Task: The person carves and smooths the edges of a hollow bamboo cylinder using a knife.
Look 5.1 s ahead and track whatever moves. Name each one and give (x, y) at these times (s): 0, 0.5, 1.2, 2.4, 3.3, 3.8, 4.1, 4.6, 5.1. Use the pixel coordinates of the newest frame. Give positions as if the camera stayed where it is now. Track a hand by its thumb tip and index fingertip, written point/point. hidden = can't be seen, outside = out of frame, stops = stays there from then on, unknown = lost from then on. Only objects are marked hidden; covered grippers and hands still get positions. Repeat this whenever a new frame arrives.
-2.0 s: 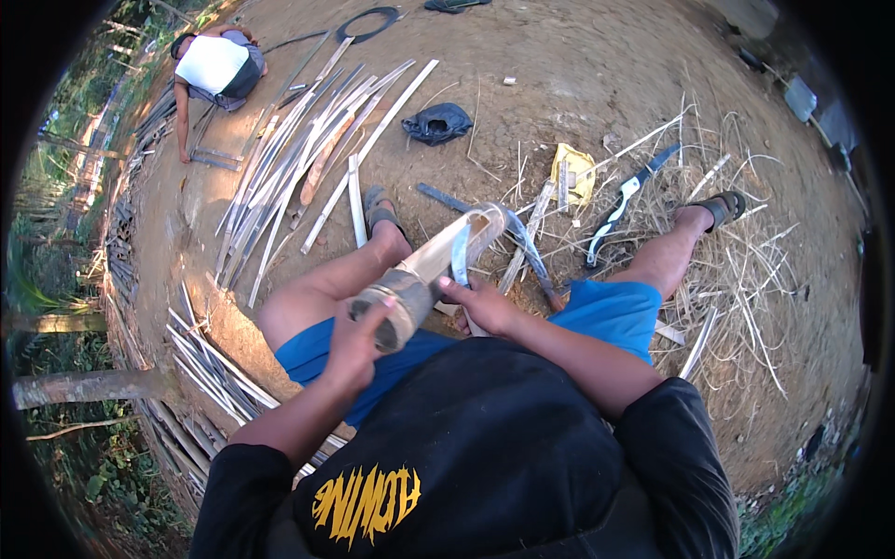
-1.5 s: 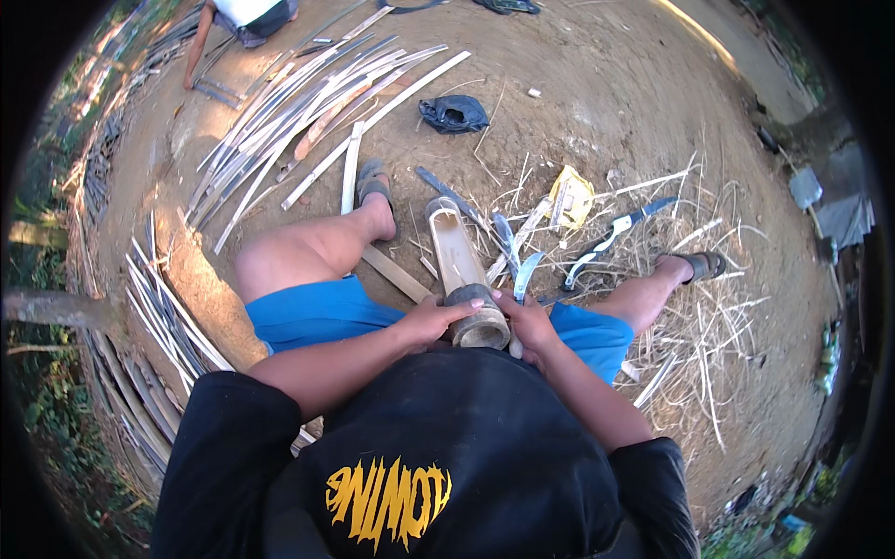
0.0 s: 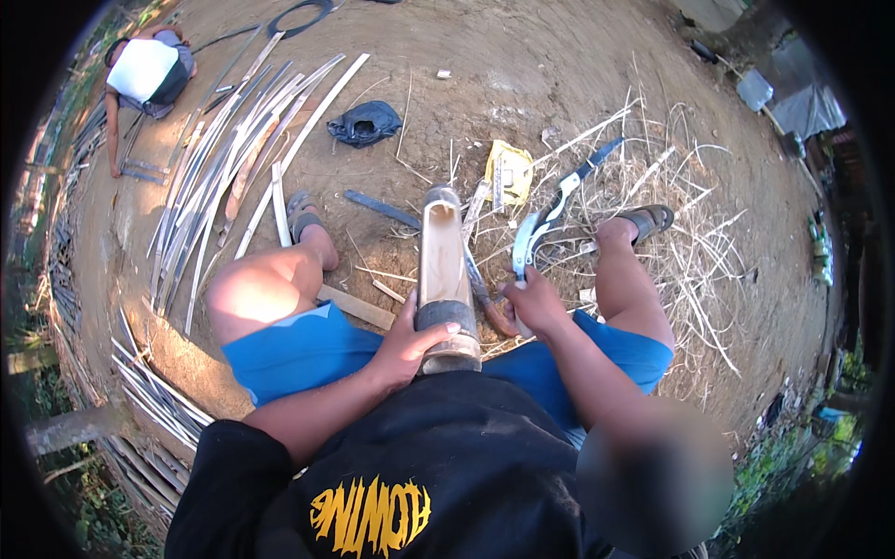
hollow bamboo cylinder: (445, 277) (426, 266) (434, 258) (442, 277) stops
small curved carving knife: (520, 261) (473, 264) (498, 257) (451, 272) (446, 268) (444, 280) (443, 277) (442, 265) (444, 273)
machete with curved wooden handle: (475, 277) (466, 251) (490, 236) (510, 241) stops
left hand: (454, 327)/(433, 290) (439, 343)/(399, 291) (453, 330)/(410, 285) (420, 248)/(418, 261) (423, 255)/(421, 265) (419, 267)/(419, 281) (419, 263)/(417, 278) (420, 251)/(419, 264) (420, 261)/(421, 274)
right hand: (502, 288)/(507, 272) (481, 308)/(497, 288) (496, 298)/(518, 271) (473, 294)/(467, 277) (467, 289)/(459, 274) (472, 312)/(460, 288) (470, 309)/(460, 285) (466, 296)/(458, 275) (467, 298)/(461, 282)

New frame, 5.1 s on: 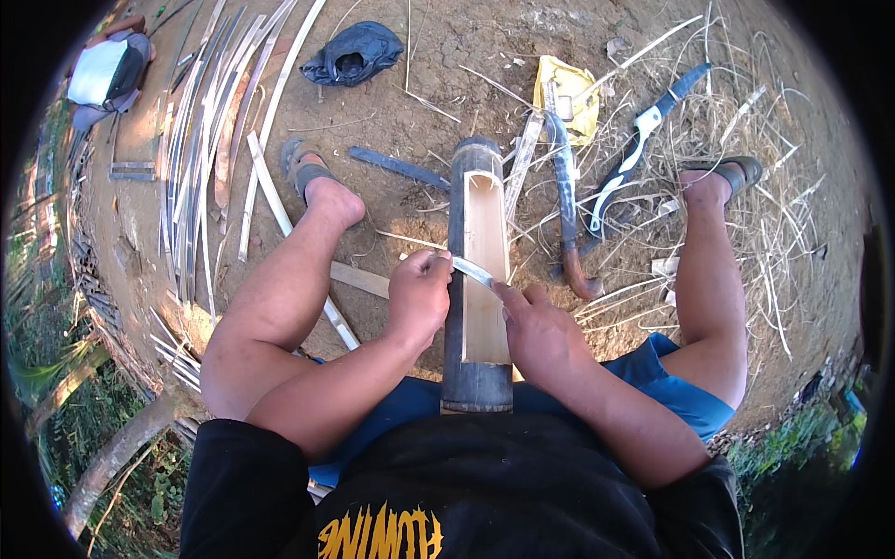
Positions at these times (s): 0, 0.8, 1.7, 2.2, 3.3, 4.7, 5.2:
small curved carving knife: (481, 275) (478, 256) (478, 264) (476, 258) (479, 213) (479, 230) (480, 209)
left hand: (448, 256)/(450, 276) (447, 233)/(447, 253) (447, 243)/(447, 263) (446, 236)/(446, 256) (451, 192)/(454, 212) (449, 210)/(447, 230) (451, 191)/(455, 208)
right hand: (512, 316)/(504, 288) (506, 294)/(499, 269) (513, 309)/(501, 274) (511, 302)/(498, 269) (508, 250)/(501, 226) (513, 271)/(503, 243) (511, 244)/(502, 220)

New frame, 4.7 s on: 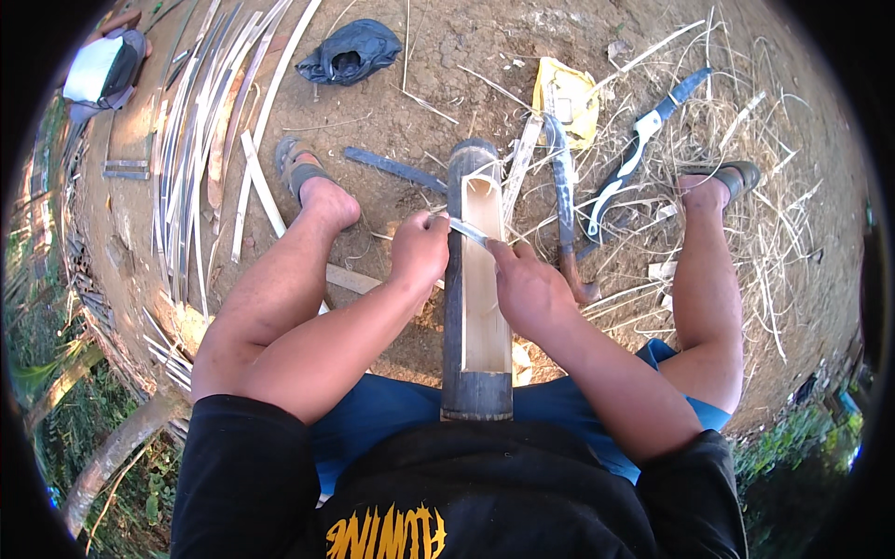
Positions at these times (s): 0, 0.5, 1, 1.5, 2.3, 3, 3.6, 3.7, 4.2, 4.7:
small curved carving knife: (475, 235) (476, 214) (475, 202) (476, 191) (507, 225) (480, 287) (468, 285) (468, 286) (470, 293) (454, 269)
left hand: (445, 214)/(443, 235) (447, 194)/(450, 212) (448, 183)/(451, 196) (450, 171)/(451, 182) (435, 189)/(442, 197) (468, 312)/(465, 271) (428, 264)/(432, 277) (428, 260)/(433, 276) (437, 251)/(434, 277) (429, 234)/(424, 259)
right hand: (510, 277)/(500, 249) (508, 250)/(499, 225) (506, 237)/(500, 218) (502, 221)/(495, 201) (507, 234)/(506, 224) (513, 321)/(505, 292) (499, 327)/(492, 297) (498, 328)/(491, 299) (503, 345)/(496, 305) (482, 329)/(480, 293)

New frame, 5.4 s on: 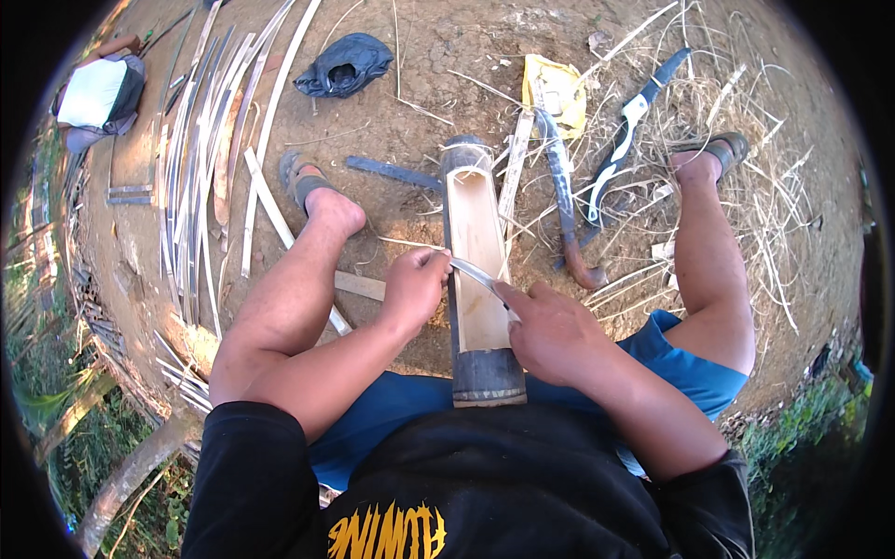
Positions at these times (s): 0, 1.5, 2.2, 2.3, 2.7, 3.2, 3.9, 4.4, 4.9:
hollow bamboo cylinder: (477, 266) (477, 266) (480, 265) (480, 265) (480, 265) (480, 271) (386, 183) (442, 102) (504, 86)
small curved carving knife: (480, 275) (502, 268) (552, 214) (550, 216) (533, 224) (516, 222) (502, 221) (553, 170) (539, 111)
left hand: (447, 255)/(446, 274) (490, 287)/(446, 262) (489, 275)/(488, 270) (470, 250)/(472, 249) (448, 239)/(405, 227) (501, 367)/(447, 312) (288, 184)/(235, 168) (459, 29)/outside (576, 4)/outside
right hand: (524, 328)/(507, 284) (541, 312)/(531, 276) (560, 247)/(560, 224) (559, 251)/(558, 227) (545, 263)/(543, 239) (530, 259)/(529, 224) (525, 266)/(520, 236) (593, 215)/(568, 179) (598, 154)/(567, 127)

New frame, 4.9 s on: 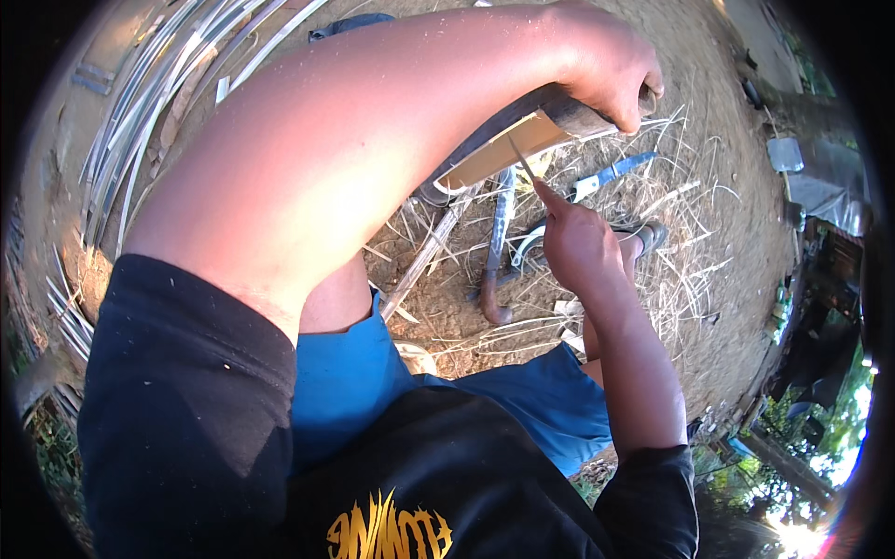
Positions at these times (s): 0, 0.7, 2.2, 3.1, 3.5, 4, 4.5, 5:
hollow bamboo cylinder: (520, 137) (530, 158) (568, 175) (559, 159) (508, 153) stops
small curved carving knife: (526, 165) (523, 187) hidden hidden (504, 207) (520, 184) (497, 189) (514, 188)
left hand: (627, 118)/(630, 93) (622, 159)/(635, 130) (611, 173)/(625, 155) (610, 157)/(639, 132) (603, 144)/(640, 109) (608, 168)/(635, 120) (606, 159)/(640, 131) (605, 156)/(638, 128)
right hand: (560, 218)/(541, 186) (561, 227)/(542, 203) (515, 226)/(497, 205) (481, 255)/(480, 221) (547, 265)/(533, 225) (560, 228)/(545, 205) (548, 238)/(525, 205) (559, 234)/(538, 206)

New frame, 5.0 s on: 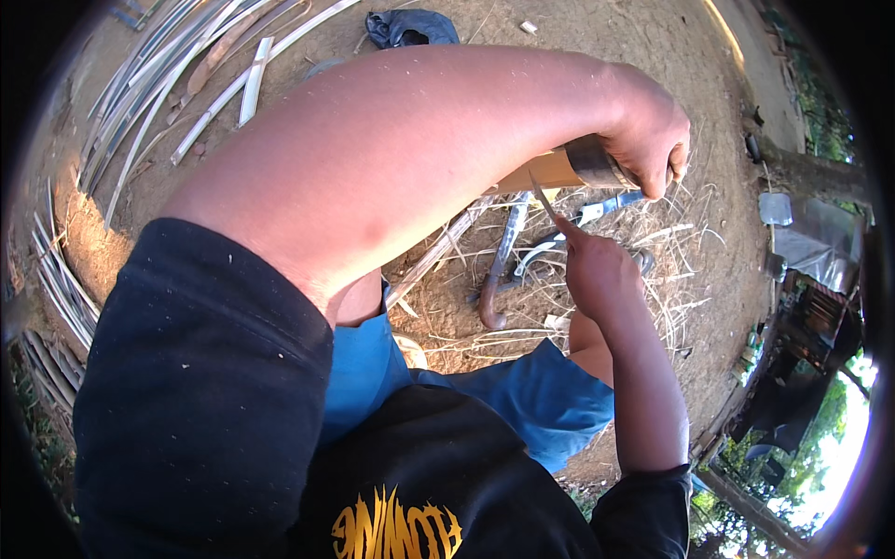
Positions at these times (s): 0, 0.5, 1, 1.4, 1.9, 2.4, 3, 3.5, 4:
small curved carving knife: (545, 203) (522, 205) (500, 207) (520, 205) (550, 203) (543, 205) (536, 200) (537, 203) (526, 209)
left hand: (643, 190)/(668, 172) (643, 192)/(668, 174) (642, 193)/(668, 176) (644, 190)/(668, 173) (638, 192)/(668, 187) (637, 198)/(667, 197) stops
right hand: (580, 250)/(563, 223) (559, 246)/(537, 216) (526, 239)/(511, 213) (504, 245)/(495, 218) (581, 249)/(570, 226) (573, 247)/(560, 223) (568, 240)/(552, 216) (568, 243)/(554, 219) (556, 242)/(540, 221)

